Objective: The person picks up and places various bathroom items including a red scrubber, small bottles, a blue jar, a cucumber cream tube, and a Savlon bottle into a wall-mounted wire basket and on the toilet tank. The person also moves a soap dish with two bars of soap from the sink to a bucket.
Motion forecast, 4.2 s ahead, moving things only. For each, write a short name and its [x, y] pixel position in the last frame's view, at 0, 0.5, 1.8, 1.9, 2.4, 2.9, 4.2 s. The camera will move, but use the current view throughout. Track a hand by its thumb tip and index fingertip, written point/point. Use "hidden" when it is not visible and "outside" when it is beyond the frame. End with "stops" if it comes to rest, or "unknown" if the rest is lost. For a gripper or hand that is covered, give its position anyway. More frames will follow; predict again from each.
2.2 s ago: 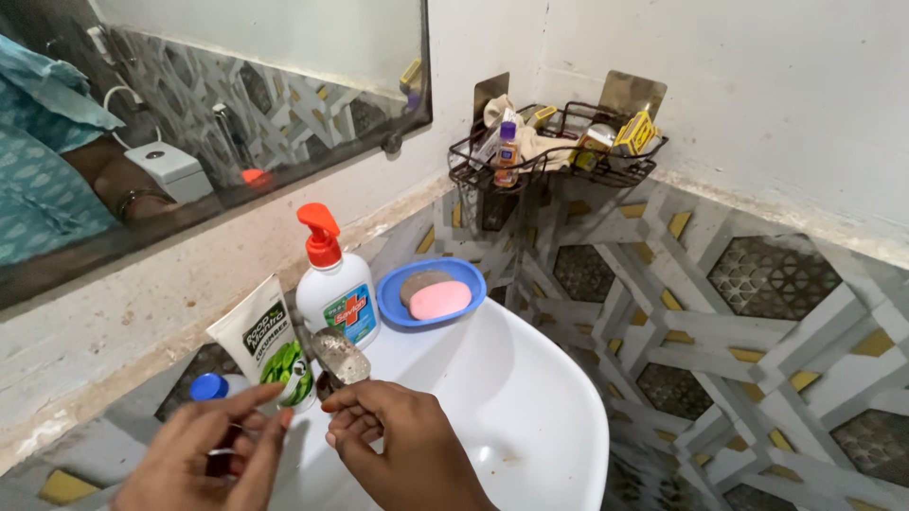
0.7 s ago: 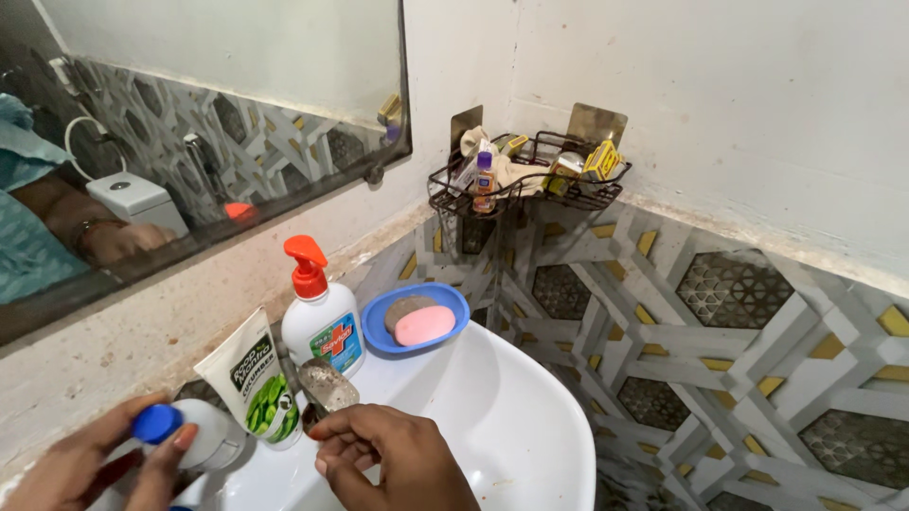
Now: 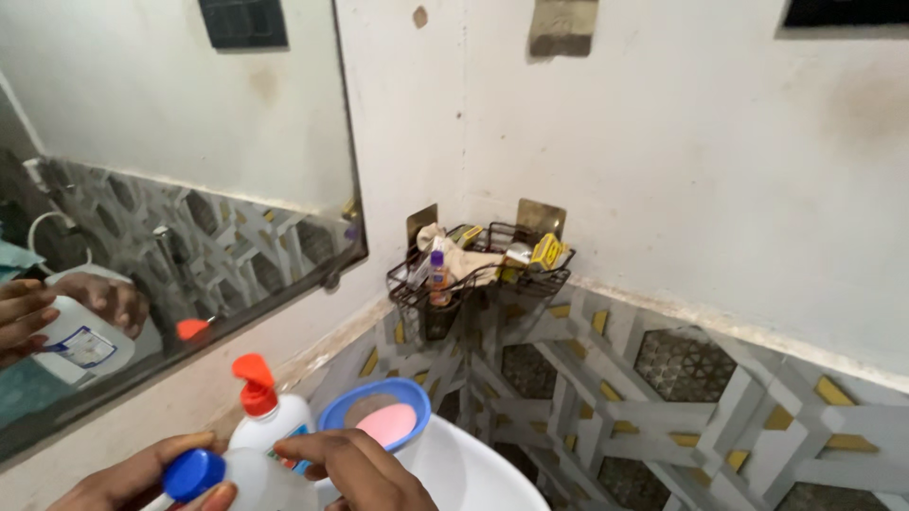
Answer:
white plastic bottle with blue cap: [244, 485] [383, 394] [449, 214] [444, 219] [431, 242] [424, 246] [432, 254]
left hand: [222, 481]/[210, 447] [372, 374]/[350, 343] [433, 308]/[403, 273] [429, 309]/[399, 276] [430, 313]/[391, 277] [429, 315]/[389, 276] [430, 318]/[393, 285]
right hand: [309, 488]/[285, 452] [409, 386]/[403, 357] [449, 224]/[469, 185] [448, 230]/[466, 190] [441, 254]/[455, 215] [432, 260]/[448, 229] [441, 266]/[463, 220]

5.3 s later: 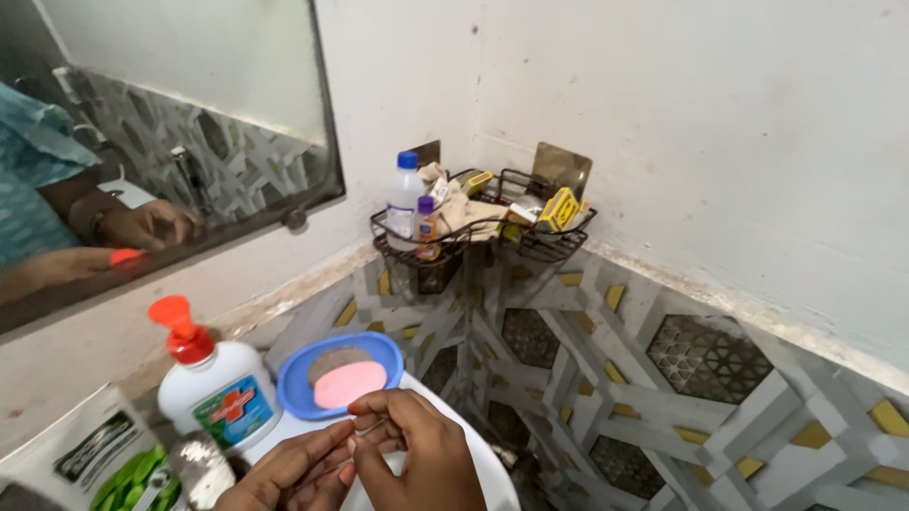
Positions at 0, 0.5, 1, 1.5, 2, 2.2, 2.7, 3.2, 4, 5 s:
left hand: [343, 462]/[337, 424] outside/[279, 494] outside outside outside outside outside outside outside outside
right hand: [362, 441]/[358, 410] outside/[279, 493] outside outside outside outside outside outside outside outside

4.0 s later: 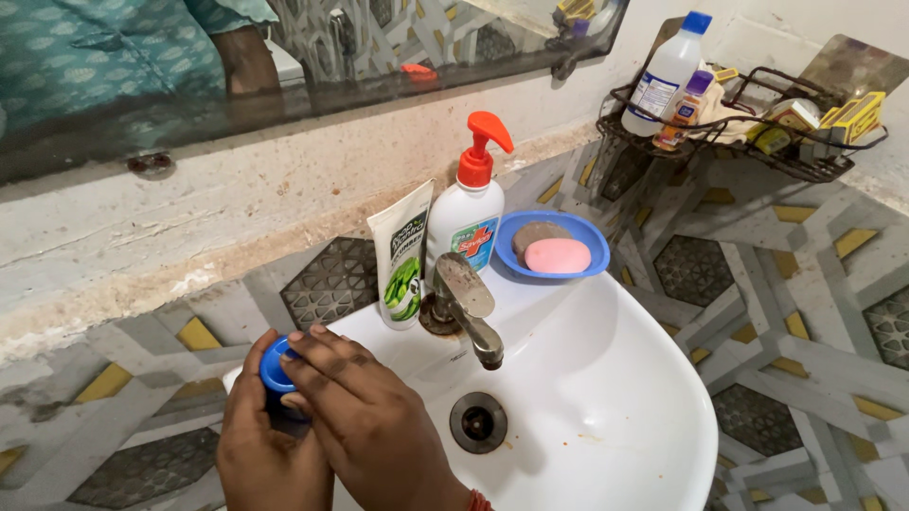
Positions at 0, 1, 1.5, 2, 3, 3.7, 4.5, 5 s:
blue jar: [283, 375] [285, 374] [284, 374] [287, 371] [309, 382] [504, 344] [780, 252] [777, 182]
left hand: [324, 382]/[273, 333] [340, 394]/[273, 336] [331, 394]/[268, 337] [334, 389]/[275, 332] [335, 397]/[267, 343] [517, 374]/[457, 296] [766, 292]/[709, 203] [757, 223]/[721, 143]
right hand: [298, 404]/[286, 361] [309, 405]/[294, 361] [320, 408]/[295, 361] [324, 404]/[297, 358] [367, 412]/[365, 361] [560, 415]/[575, 328] [792, 304]/[852, 211] [849, 191]/[843, 142]

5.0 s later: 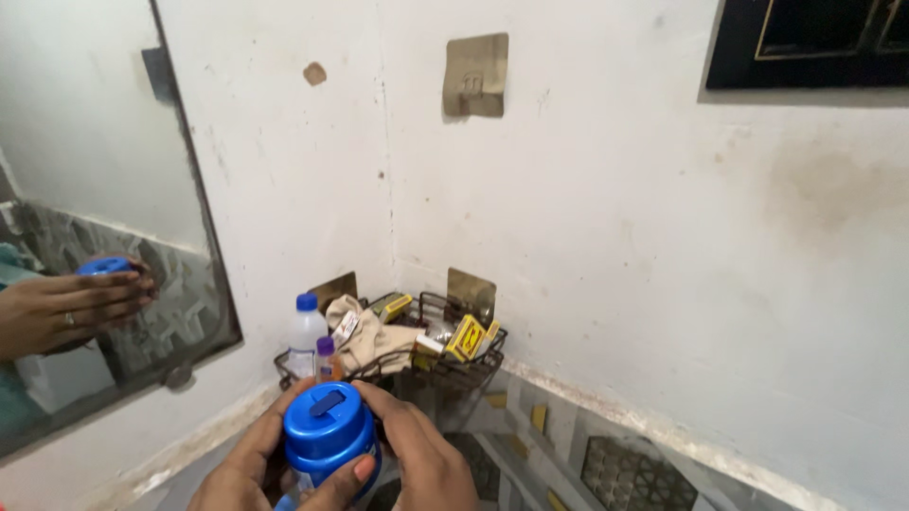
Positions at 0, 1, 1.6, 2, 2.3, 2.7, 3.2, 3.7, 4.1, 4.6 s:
blue jar: [331, 437] [415, 248] [388, 266] [377, 284] [374, 293] [373, 298] [371, 304] stops
left hand: [357, 466]/[319, 386] [363, 337]/[338, 263] [389, 352]/[345, 297] [386, 354]/[342, 299] [386, 360]/[340, 306] [381, 361]/[342, 306] [377, 361]/[342, 318] [375, 369]/[349, 315] [373, 374]/[351, 319] [370, 370]/[354, 320]
right hand: [364, 443]/[365, 386] [400, 264]/[430, 216] [377, 282]/[406, 243] [368, 302]/[396, 264] [364, 309]/[391, 274] [366, 315]/[393, 283] [361, 313]/[395, 296] [364, 323]/[393, 306] [370, 322]/[393, 307] [374, 325]/[391, 300]

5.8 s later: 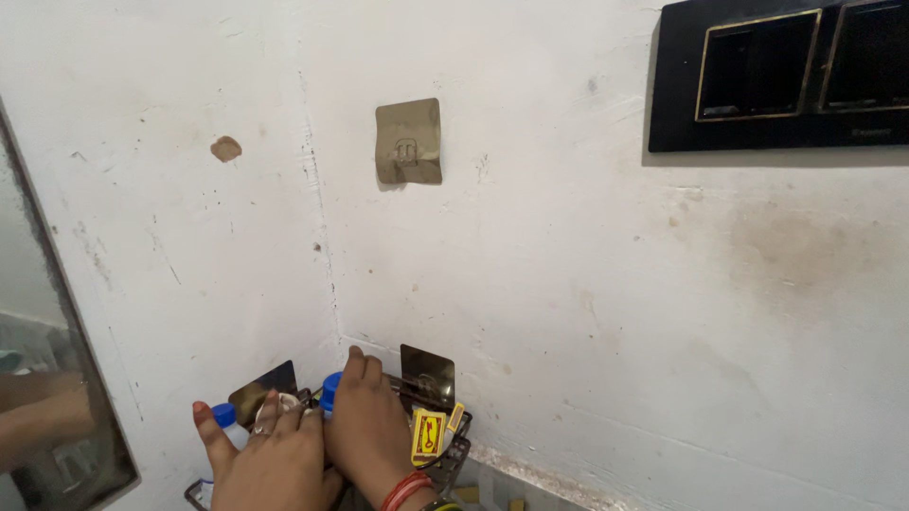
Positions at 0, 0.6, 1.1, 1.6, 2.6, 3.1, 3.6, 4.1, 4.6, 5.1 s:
left hand: [322, 477]/[301, 408] [305, 488]/[311, 410] outside/[308, 494] outside outside outside outside outside outside outside
right hand: [324, 407]/[360, 350] [325, 423]/[340, 356] outside/[331, 447] outside outside outside unknown

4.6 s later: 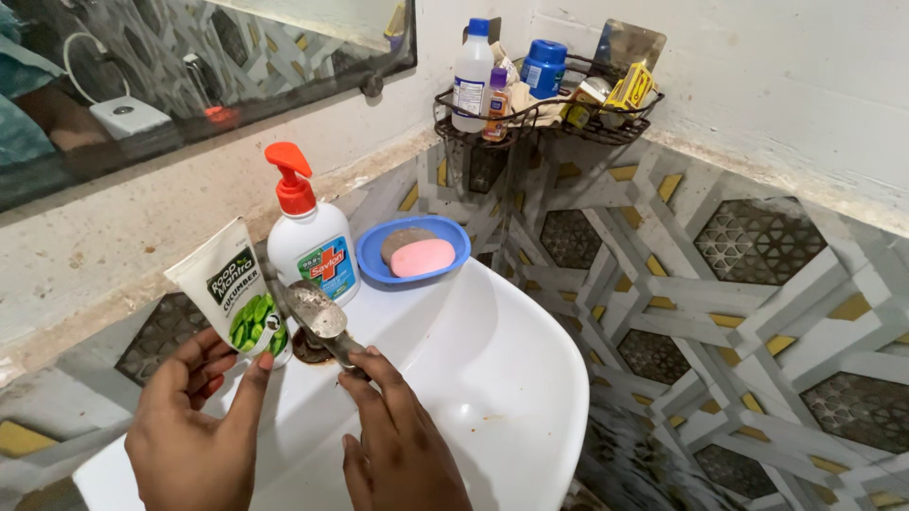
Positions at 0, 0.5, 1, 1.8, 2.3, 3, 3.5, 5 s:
white and green cucumber face wash tube: [236, 295] [236, 301] [235, 308] [171, 308] [270, 306] [393, 323] [489, 343] outside
left hand: [265, 356]/[220, 336] [249, 347]/[228, 331] [230, 347]/[217, 340] [196, 353]/[188, 339] [275, 356]/[271, 338] [376, 364]/[377, 343] [461, 374]/[467, 354] outside
right hand: [352, 445]/[347, 383] [354, 447]/[346, 393] [357, 447]/[347, 391] [359, 443]/[349, 386] [407, 399]/[402, 363] [481, 375]/[476, 350] [545, 373]/[541, 351] outside

